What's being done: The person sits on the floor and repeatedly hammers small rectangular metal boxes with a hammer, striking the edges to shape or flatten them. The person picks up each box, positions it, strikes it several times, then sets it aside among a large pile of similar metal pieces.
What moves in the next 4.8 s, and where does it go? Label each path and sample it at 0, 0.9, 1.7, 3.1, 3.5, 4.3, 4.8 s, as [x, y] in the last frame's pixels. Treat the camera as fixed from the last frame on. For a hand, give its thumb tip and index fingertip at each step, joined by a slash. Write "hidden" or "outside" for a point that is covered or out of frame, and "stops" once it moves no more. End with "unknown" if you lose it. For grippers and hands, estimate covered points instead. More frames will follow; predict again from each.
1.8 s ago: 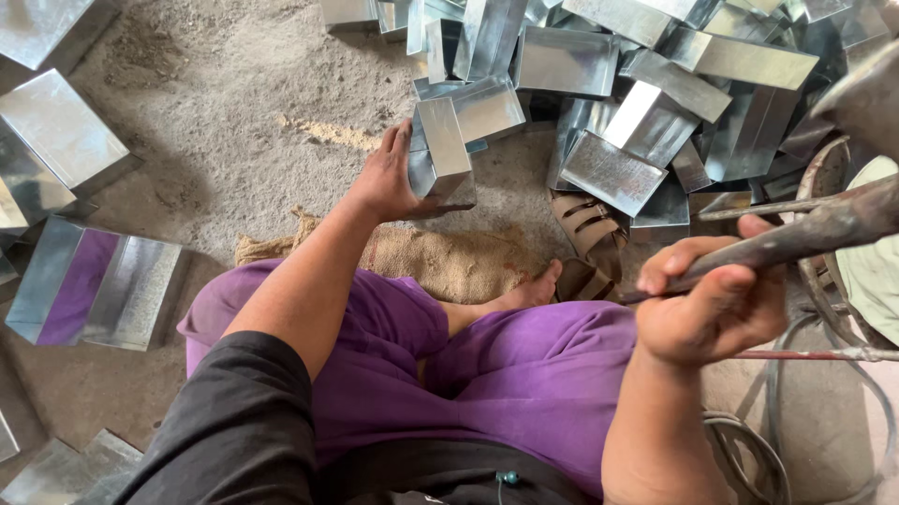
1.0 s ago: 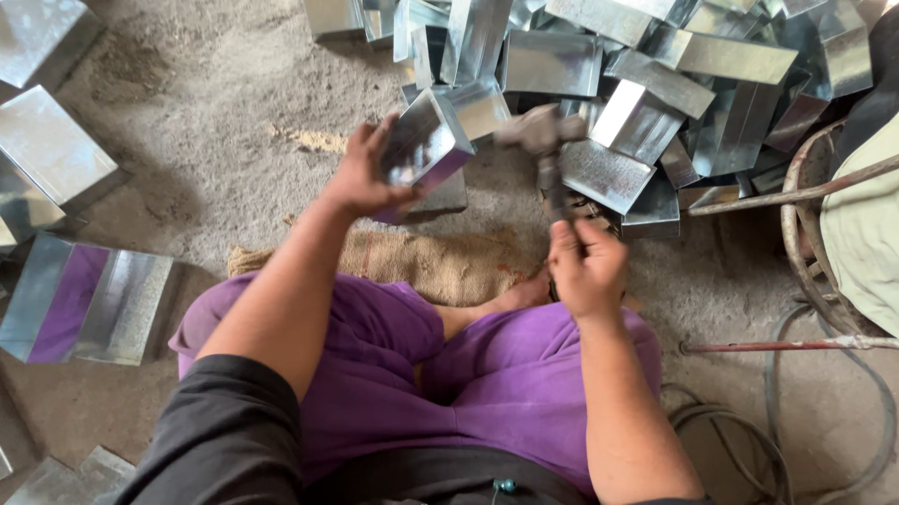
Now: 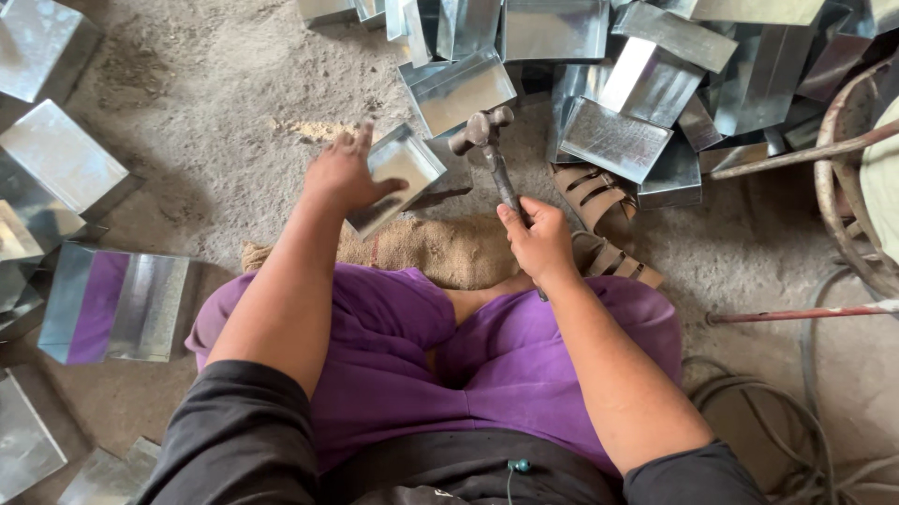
ball-peen hammer: [497, 171] [587, 119] [524, 77] [524, 166] [525, 164] [474, 178] [523, 158]
shiny rectangular sheet-metal box: [393, 178] [454, 156] [457, 152] [391, 184] [388, 166] stops
left hand: [408, 192]/[363, 119] [418, 163]/[410, 130] [421, 160]/[410, 133] [372, 156]/[368, 157] [405, 157]/[372, 117] [393, 167]/[394, 114] [411, 179]/[391, 121]
right hand: [498, 208]/[506, 228] [569, 197]/[578, 164] [504, 158]/[510, 131] [527, 211]/[535, 195] [526, 209]/[533, 197] [485, 207]/[495, 190] [514, 191]/[514, 195]

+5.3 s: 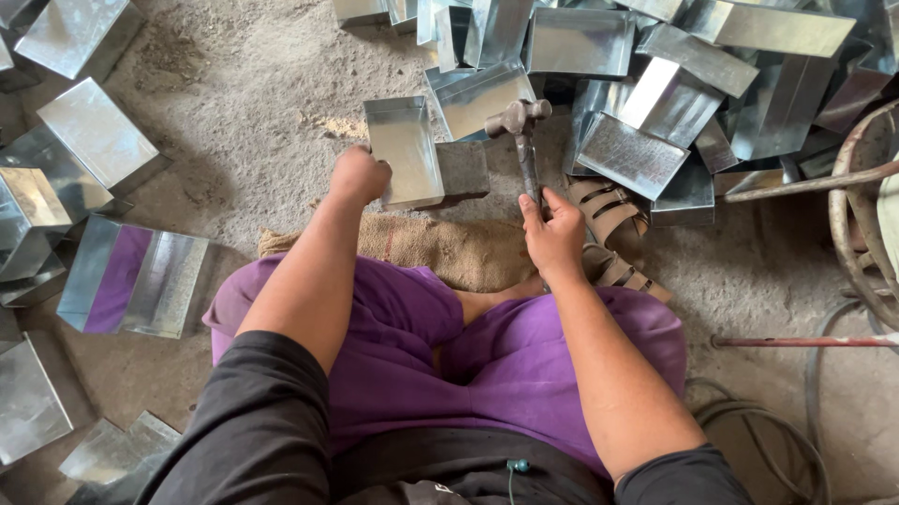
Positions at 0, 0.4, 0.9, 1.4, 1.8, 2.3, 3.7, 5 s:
ball-peen hammer: [527, 161] [533, 171] [488, 185] [511, 190] [559, 143] [458, 143] [528, 174] [502, 200]
shiny rectangular sheet-metal box: [403, 151] [410, 139] [409, 140] [419, 176] [451, 160] [457, 155] [413, 178] [411, 163]
left hand: [386, 165]/[375, 153] [389, 130]/[374, 133] [386, 128]/[380, 143] [406, 144]/[389, 150] [411, 158]/[415, 130] [423, 155]/[422, 138] [427, 151]/[435, 141] [416, 219]/[415, 125]
right hand: [522, 197]/[524, 207] [532, 215]/[540, 197] [497, 221]/[514, 205] [513, 228]/[524, 218] [555, 212]/[577, 165] [480, 191]/[490, 152] [532, 216]/[549, 192] [513, 228]/[520, 204]

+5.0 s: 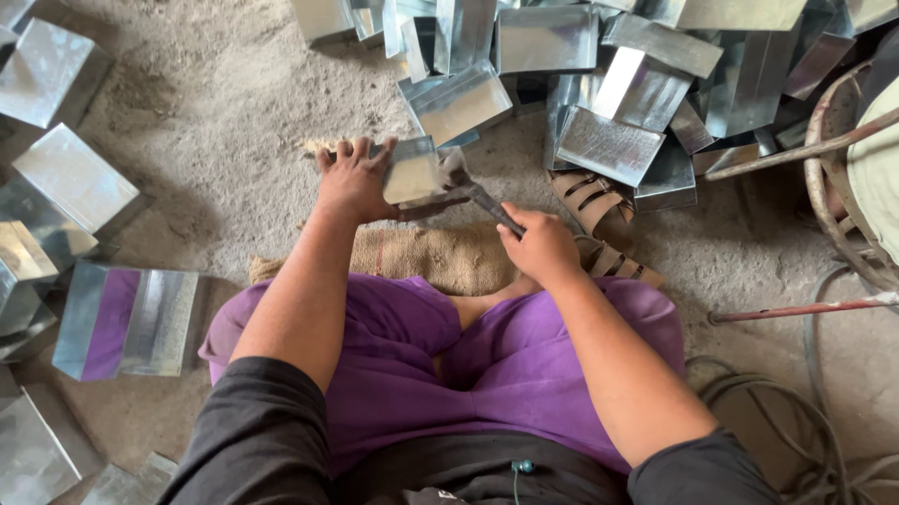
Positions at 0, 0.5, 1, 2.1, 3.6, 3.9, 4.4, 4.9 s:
ball-peen hammer: [486, 201] [495, 190] [604, 183] [499, 185] [519, 181] [528, 176] [529, 179] [536, 190]
shiny rectangular sheet-metal box: [393, 174] [391, 183] [381, 202] [396, 173] [414, 155] [409, 195] [427, 155] [436, 151]
left hand: [404, 228]/[393, 136] [408, 228]/[380, 144] [388, 188]/[352, 163] [418, 220]/[376, 131] [430, 208]/[380, 124] [418, 180]/[378, 151] [393, 150]/[387, 150] [405, 151]/[387, 129]
right hand: [500, 227]/[505, 203] [506, 220]/[514, 195] [558, 213]/[563, 195] [504, 219]/[509, 210] [523, 212]/[528, 232] [528, 205]/[529, 222] [529, 210]/[530, 223] [533, 212]/[527, 215]

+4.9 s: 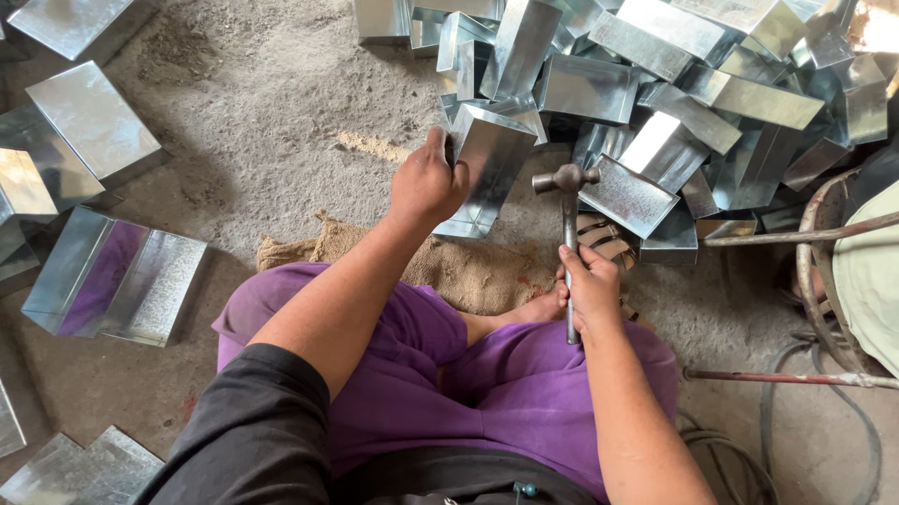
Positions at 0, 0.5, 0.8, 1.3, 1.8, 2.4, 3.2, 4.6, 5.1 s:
ball-peen hammer: [570, 227] [613, 196] [789, 187] [582, 191] [536, 279] [471, 292] [469, 284] [506, 308] [477, 301]
shiny rectangular sheet-metal box: [482, 171] [489, 170] [492, 171] [492, 176] [452, 177] [454, 229] hidden hidden hidden
shiny rectangular sheet-metal box: [84, 272] [84, 272] [84, 272] [84, 272] [84, 272] [84, 272] [84, 272] [141, 264] [307, 168]
left hand: [453, 165]/[439, 140] [453, 173]/[447, 144] [455, 174]/[449, 144] [455, 178]/[452, 153] [429, 169]/[426, 155] [459, 201]/[432, 148] [525, 245]/[515, 192] [197, 286]/[151, 268] [297, 201]/[294, 189]
right hand: [564, 248]/[556, 249] [597, 246]/[607, 219] [679, 223]/[719, 179] [570, 243]/[573, 217] [524, 284]/[526, 284] [483, 317]/[481, 297] [472, 312]/[471, 279] [511, 307]/[515, 269] [470, 310]/[470, 288]

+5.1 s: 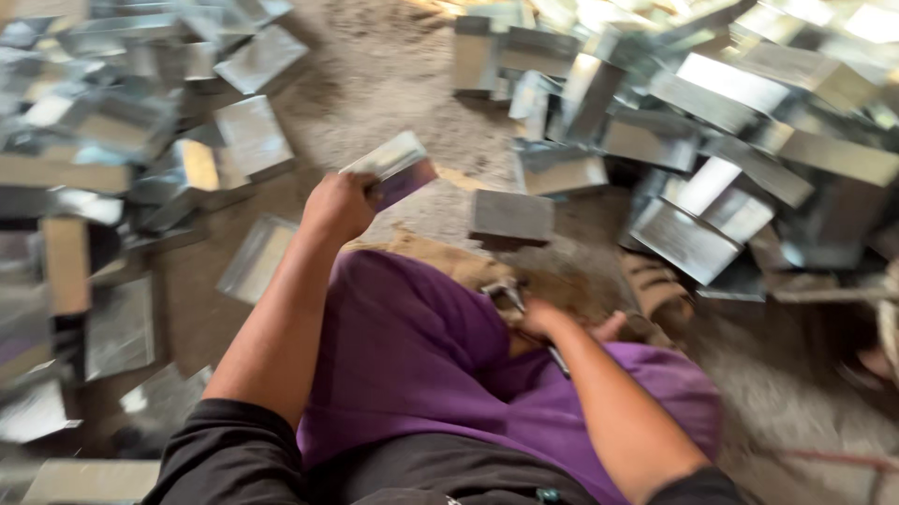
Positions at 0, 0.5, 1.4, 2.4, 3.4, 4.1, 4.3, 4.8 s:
ball-peen hammer: [525, 316] [621, 232] [622, 225] [670, 181] [612, 211] [628, 213] [637, 210] [687, 224]
shiny rectangular sheet-metal box: [389, 171] [486, 186] [501, 199] [483, 207] [521, 187] [542, 174] [544, 173] [482, 212]
left hand: [378, 196]/[377, 187] [484, 220]/[487, 207] [483, 243]/[497, 170] [480, 201]/[449, 173] [521, 238]/[503, 162] [537, 225]/[508, 149] [532, 226]/[513, 150] [496, 203]/[472, 200]
right hand: [517, 322]/[519, 303] [604, 244]/[618, 229] [608, 240]/[618, 231] [642, 213]/[653, 201] [598, 230]/[608, 227] [619, 231]/[626, 220] [629, 236]/[644, 215] [651, 225]/[637, 229]

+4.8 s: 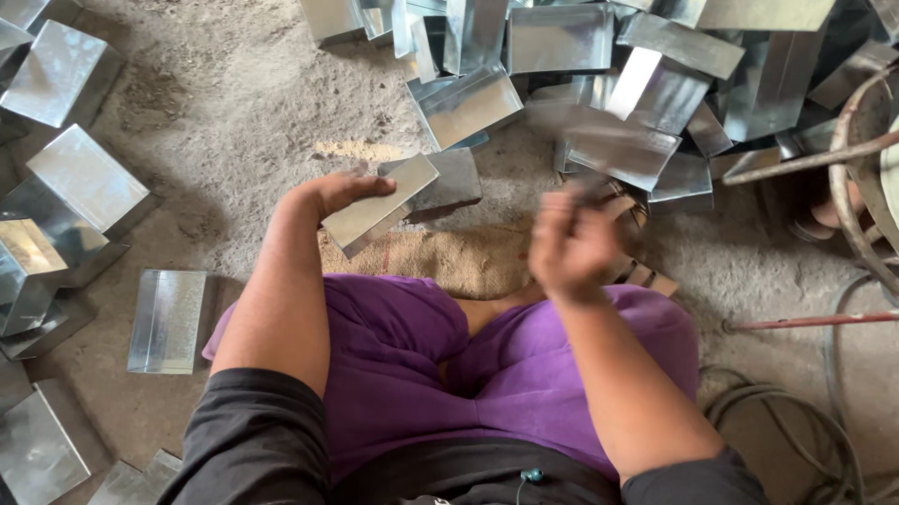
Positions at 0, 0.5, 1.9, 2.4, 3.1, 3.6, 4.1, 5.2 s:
ball-peen hammer: [593, 182] [529, 172] [488, 119] [530, 189] [498, 186] [484, 188] [481, 199] [503, 210]
shiny rectangular sheet-metal box: [379, 205] [403, 198] [448, 157] [424, 201] [407, 156] [402, 158] [400, 161] [394, 177]
left hand: [392, 189]/[368, 186] [408, 200]/[370, 146] [421, 174]/[409, 145] [410, 175]/[416, 164] [370, 161]/[375, 156] [365, 158]/[367, 149] [369, 185]/[366, 165] [385, 143]/[359, 168]
right hand: [555, 193]/[542, 199] [521, 197]/[533, 173] [496, 165]/[500, 129] [527, 216]/[530, 192] [494, 219]/[504, 195] [482, 228]/[494, 204] [488, 226]/[496, 205] [495, 224]/[506, 226]

